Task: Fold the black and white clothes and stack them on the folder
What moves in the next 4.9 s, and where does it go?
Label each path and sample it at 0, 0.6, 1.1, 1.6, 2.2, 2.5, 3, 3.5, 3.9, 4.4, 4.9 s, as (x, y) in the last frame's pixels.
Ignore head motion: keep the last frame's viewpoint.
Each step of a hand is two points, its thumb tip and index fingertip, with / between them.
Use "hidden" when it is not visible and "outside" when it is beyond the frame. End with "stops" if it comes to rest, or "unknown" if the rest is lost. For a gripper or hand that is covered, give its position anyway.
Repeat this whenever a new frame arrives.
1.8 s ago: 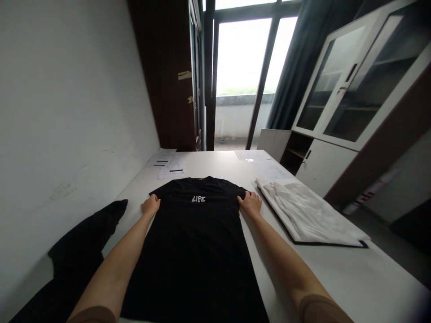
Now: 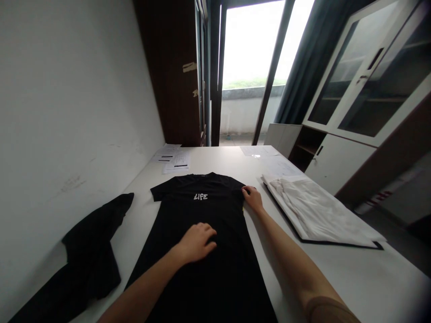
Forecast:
black printed T-shirt: (200, 230) (199, 228) (198, 230) (198, 229) (198, 230) (198, 230) (198, 231) (198, 230) (198, 231) (197, 233) (190, 234)
left hand: (215, 246)/(217, 236) (252, 311)/(265, 302) outside/(267, 310) (258, 314)/(255, 303) (258, 322)/(260, 319) outside/(257, 307) (257, 314)/(269, 299) (254, 312)/(266, 289) (253, 315)/(265, 308) (243, 307)/(247, 306) outside/(233, 317)
right hand: (244, 190)/(241, 190) (243, 191)/(240, 189) (243, 190)/(241, 188) (248, 184)/(246, 181) (256, 184)/(253, 182) (251, 186)/(252, 185) (241, 193)/(244, 189) (239, 193)/(240, 193) (241, 191)/(240, 189) (235, 180)/(234, 179) (217, 171)/(216, 167)

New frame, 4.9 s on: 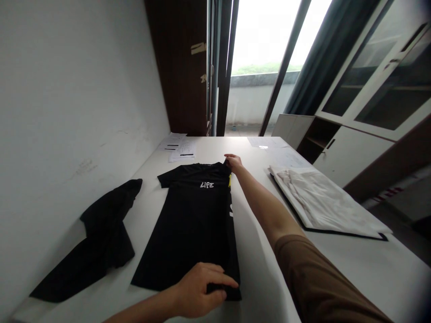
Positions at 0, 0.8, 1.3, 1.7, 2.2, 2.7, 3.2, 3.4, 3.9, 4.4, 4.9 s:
black printed T-shirt: (199, 217) (194, 220) (194, 220) (194, 220) (195, 219) (195, 220) (192, 220) (193, 221) (195, 223) (199, 219) (210, 222)
left hand: (224, 295)/(240, 288) (201, 289)/(206, 293) (201, 293)/(196, 302) (212, 261)/(215, 258) (225, 272)/(231, 246) unknown
right hand: (225, 159)/(224, 156) (205, 162)/(202, 160) (202, 171)/(200, 170) (220, 175)/(219, 174) (217, 173)/(217, 173) (194, 176)/(200, 173) (194, 172)/(197, 171) (193, 174)/(195, 171) (206, 173)/(211, 169) unknown

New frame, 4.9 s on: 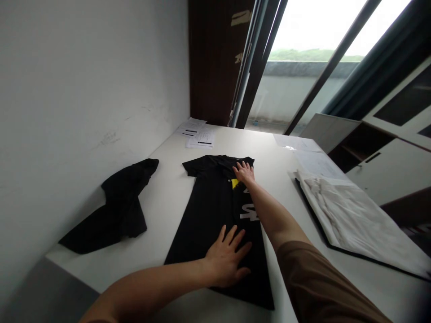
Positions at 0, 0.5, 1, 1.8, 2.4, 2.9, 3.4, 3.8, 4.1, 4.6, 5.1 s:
black printed T-shirt: (224, 216) (225, 216) (222, 215) (225, 216) (237, 217) stops
left hand: (254, 273)/(253, 245) (191, 229)/(194, 214) (182, 237)/(181, 233) (186, 242)/(191, 227) (218, 261)/(226, 263) (237, 270)/(244, 273) (255, 260)/(257, 256) (249, 251)/(256, 236) (252, 260)/(261, 240) (252, 260)/(260, 240) unknown
right hand: (234, 168)/(238, 163) (235, 166)/(238, 164) (188, 164)/(193, 162) (204, 152)/(205, 152) (236, 148)/(234, 148) (252, 155)/(250, 155) (253, 166)/(257, 164) (255, 174)/(251, 168) (258, 178)/(251, 170) (248, 169)/(247, 162) (245, 166)/(242, 164)

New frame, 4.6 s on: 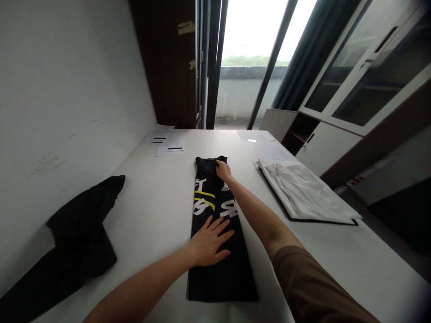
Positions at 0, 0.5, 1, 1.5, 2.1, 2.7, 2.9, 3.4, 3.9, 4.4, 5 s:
right hand: (218, 166)/(216, 160) (214, 164)/(211, 163) (211, 170)/(210, 170) (201, 160)/(200, 157) (201, 158)/(201, 157) (201, 161)/(197, 160) (202, 162)/(198, 163) (202, 157)/(198, 157) (199, 174)/(196, 171) (195, 170)/(195, 162) (213, 171)/(215, 163)

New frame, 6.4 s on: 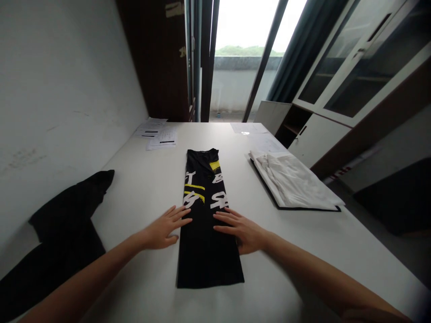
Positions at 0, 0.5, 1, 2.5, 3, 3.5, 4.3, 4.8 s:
black printed T-shirt: (205, 205) (206, 205) (207, 203) (208, 202) (206, 195) (206, 190) (206, 180) (206, 180)
left hand: (178, 235)/(194, 221) (183, 242)/(199, 229) (191, 238)/(206, 223) (188, 175)/(197, 181) (191, 166)/(193, 169) (190, 164)/(189, 162) (201, 176)/(199, 167) (199, 168)/(197, 161)
right hand: (230, 250)/(213, 228) (219, 233)/(207, 226) (224, 243)/(209, 219) (219, 174)/(214, 179) (212, 165)/(211, 168) (216, 165)/(216, 165) (204, 172)/(204, 165) (209, 165)/(209, 159)

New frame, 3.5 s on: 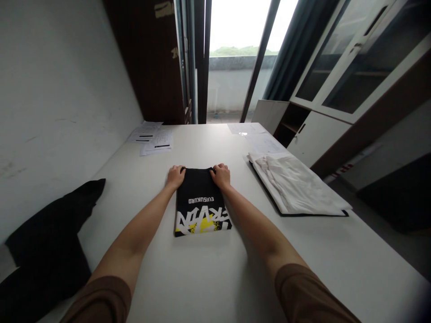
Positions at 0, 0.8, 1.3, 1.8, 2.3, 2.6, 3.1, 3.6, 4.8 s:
black printed T-shirt: (201, 199) (200, 190) stops
left hand: (185, 170)/(184, 167) (197, 182)/(195, 173) (195, 174)/(193, 166) (201, 187)/(199, 174) (194, 206)/(192, 186) (200, 216)/(199, 193) (193, 218)/(195, 199) (194, 187)/(191, 174) (193, 181)/(194, 170)
right hand: (212, 170)/(213, 169) (201, 177)/(200, 170) (205, 170)/(206, 163) (201, 187)/(202, 172) (207, 201)/(207, 183) unknown

